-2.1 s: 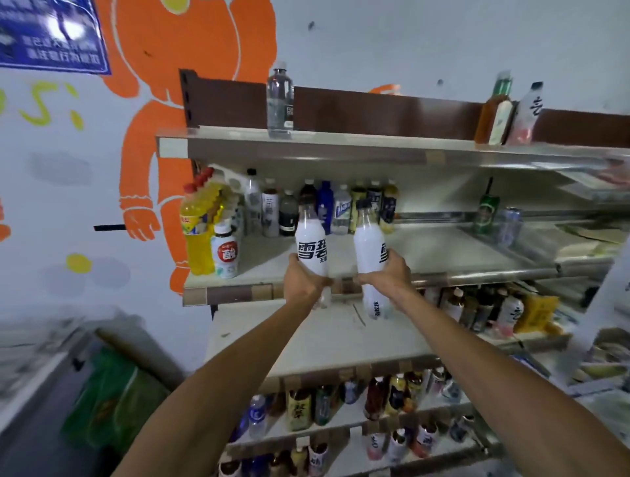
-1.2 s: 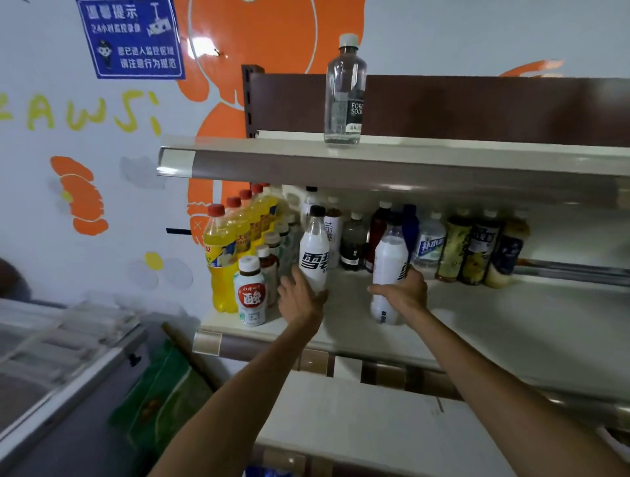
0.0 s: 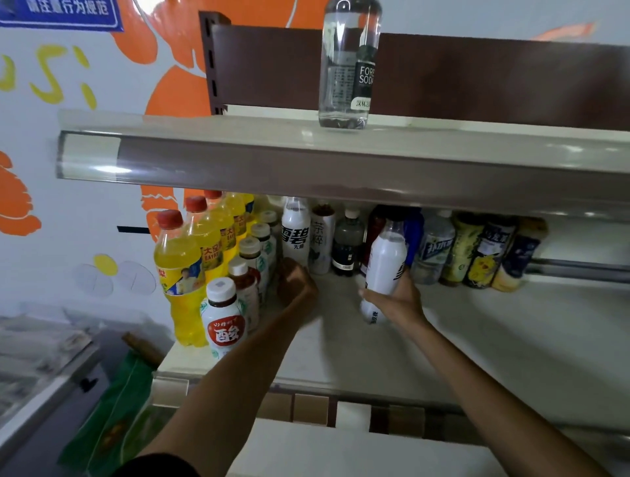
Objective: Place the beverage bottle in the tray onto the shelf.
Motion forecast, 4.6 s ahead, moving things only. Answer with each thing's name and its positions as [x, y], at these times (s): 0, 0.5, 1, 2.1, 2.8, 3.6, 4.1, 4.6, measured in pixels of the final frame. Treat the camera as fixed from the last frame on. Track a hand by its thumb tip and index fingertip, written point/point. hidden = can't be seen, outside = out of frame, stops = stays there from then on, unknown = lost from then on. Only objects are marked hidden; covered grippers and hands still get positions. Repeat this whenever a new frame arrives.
white Sprite bottle with black cap: [384, 270] [374, 269] [294, 256] [279, 246] [286, 251] hidden hidden hidden
right hand: [356, 293]/[384, 268] [350, 301]/[380, 275] [283, 292]/[309, 265] [270, 286]/[305, 257] [596, 470]/[615, 452] unknown

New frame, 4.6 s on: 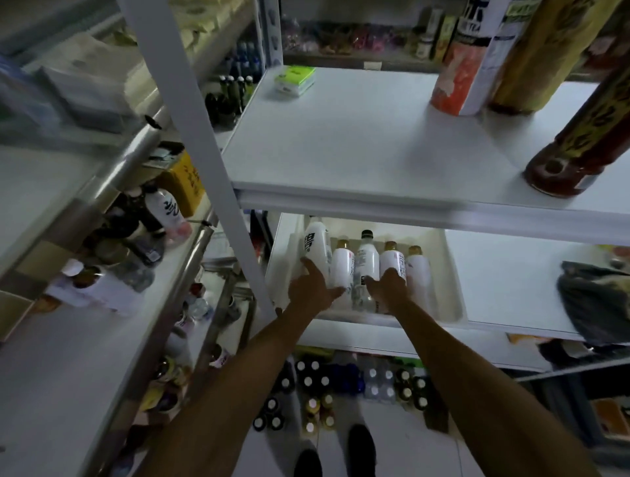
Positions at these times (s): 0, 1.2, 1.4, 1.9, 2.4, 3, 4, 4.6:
white Sprite bottle with black cap: [315, 249] [319, 273] [322, 277] [333, 316] [382, 377] outside hidden hidden
white Sprite bottle with black cap: [366, 269] [377, 276] [376, 280] [395, 341] [506, 414] outside hidden hidden
left hand: [344, 288]/[300, 256] [330, 264]/[321, 277] [337, 283]/[334, 284] [356, 355]/[350, 348] [417, 464]/[408, 420] outside unknown
right hand: [363, 276]/[379, 277] [373, 257]/[371, 267] [376, 278]/[369, 278] [376, 391]/[370, 357] [474, 469]/[474, 410] outside unknown

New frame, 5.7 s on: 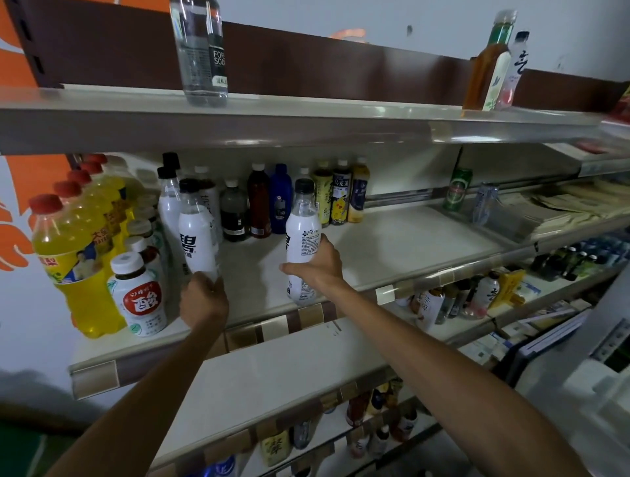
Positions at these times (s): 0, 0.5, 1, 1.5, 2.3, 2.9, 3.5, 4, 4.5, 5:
white Sprite bottle with black cap: [198, 238] [188, 234] [186, 235] [183, 234] [165, 225] stops
white Sprite bottle with black cap: [302, 242] [300, 245] [301, 246] [297, 246] [263, 240] [178, 258] stops
left hand: [221, 278]/[210, 287] [206, 277]/[201, 282] [205, 280]/[192, 277] [204, 287]/[196, 275] [215, 294]/[207, 288] [158, 328]/[153, 330] [163, 330]/[155, 318] [158, 331]/[154, 317] [172, 337]/[164, 325] [235, 334]/[225, 314]
right hand: [280, 266]/[305, 247] [281, 269]/[304, 251] [281, 274]/[305, 252] [285, 284]/[306, 256] [249, 280]/[271, 249] [167, 304]/[192, 268] [167, 297]/[191, 260] [170, 311]/[214, 270] [223, 310]/[234, 291] [301, 339]/[311, 326]

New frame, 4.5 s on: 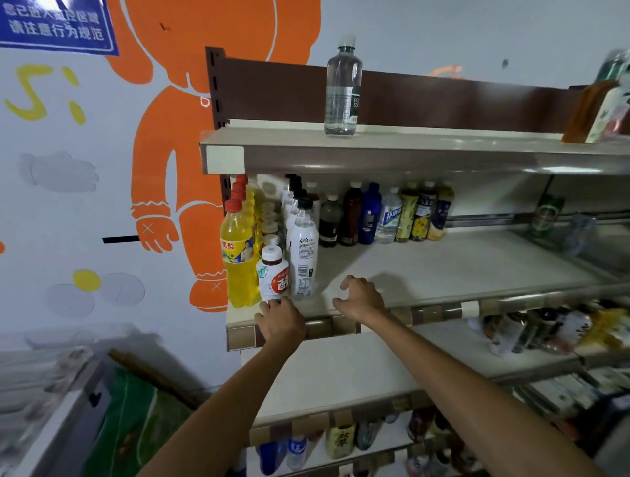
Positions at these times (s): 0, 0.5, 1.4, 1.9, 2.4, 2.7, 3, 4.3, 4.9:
tea bottle with white label: hidden hidden outside outside outside outside outside outside [608, 450]
left hand: [294, 315]/[287, 305] [345, 320]/[335, 303] outside outside outside outside outside outside outside/[574, 431]
right hand: [336, 298]/[343, 285] [402, 331]/[409, 322] outside outside outside outside outside outside [623, 447]/outside

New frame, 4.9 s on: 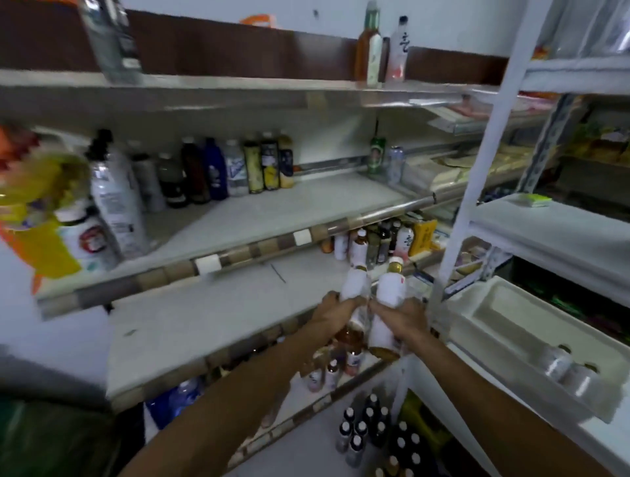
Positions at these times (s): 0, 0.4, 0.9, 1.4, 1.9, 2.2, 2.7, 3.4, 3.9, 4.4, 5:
tea bottle with white label: [354, 303] [243, 251] [181, 202] [185, 180] [170, 172] [171, 172] [164, 167] [150, 151] stops
tea bottle with white label: [388, 308] [298, 267] [252, 211] [234, 185] [229, 187] [231, 188] [231, 188] [228, 188] [225, 188] [175, 191] [156, 191]
left hand: [371, 293]/[350, 300] [272, 272]/[254, 262] [223, 228]/[192, 213] [209, 212]/[177, 203] [191, 207]/[166, 208] [189, 214]/[177, 219] [175, 207]/[164, 212] [178, 208]/[169, 207] [203, 243]/[191, 240] [209, 249]/[195, 235] [205, 250]/[195, 235]
right hand: [370, 300]/[395, 302] [277, 286]/[310, 257] [232, 229]/[261, 204] [222, 200]/[240, 179] [219, 202]/[238, 184] [222, 203]/[239, 186] [220, 204]/[239, 187] [217, 203]/[236, 188] [219, 218]/[232, 199] [178, 221]/[185, 202] [152, 217]/[168, 195]

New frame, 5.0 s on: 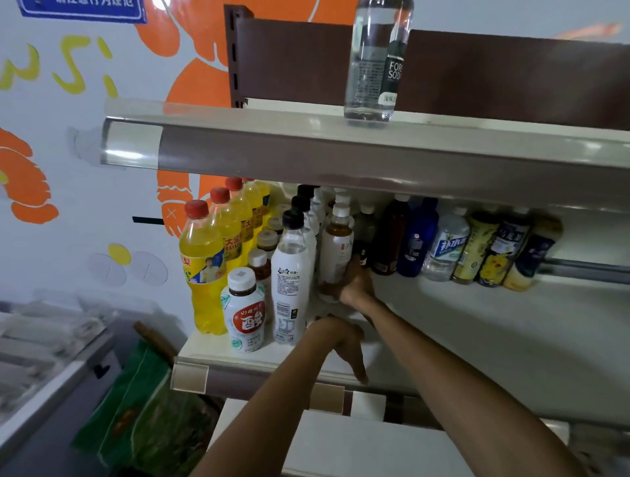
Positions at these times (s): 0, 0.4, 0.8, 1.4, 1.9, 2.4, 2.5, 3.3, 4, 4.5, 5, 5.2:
left hand: [366, 374]/[358, 329] [368, 373]/[360, 328] [368, 377]/[355, 326] [388, 373]/[382, 319] outside unknown
right hand: [317, 285]/[345, 258] [352, 314]/[368, 279] [397, 321]/[403, 293] [549, 425]/[554, 405] outside unknown

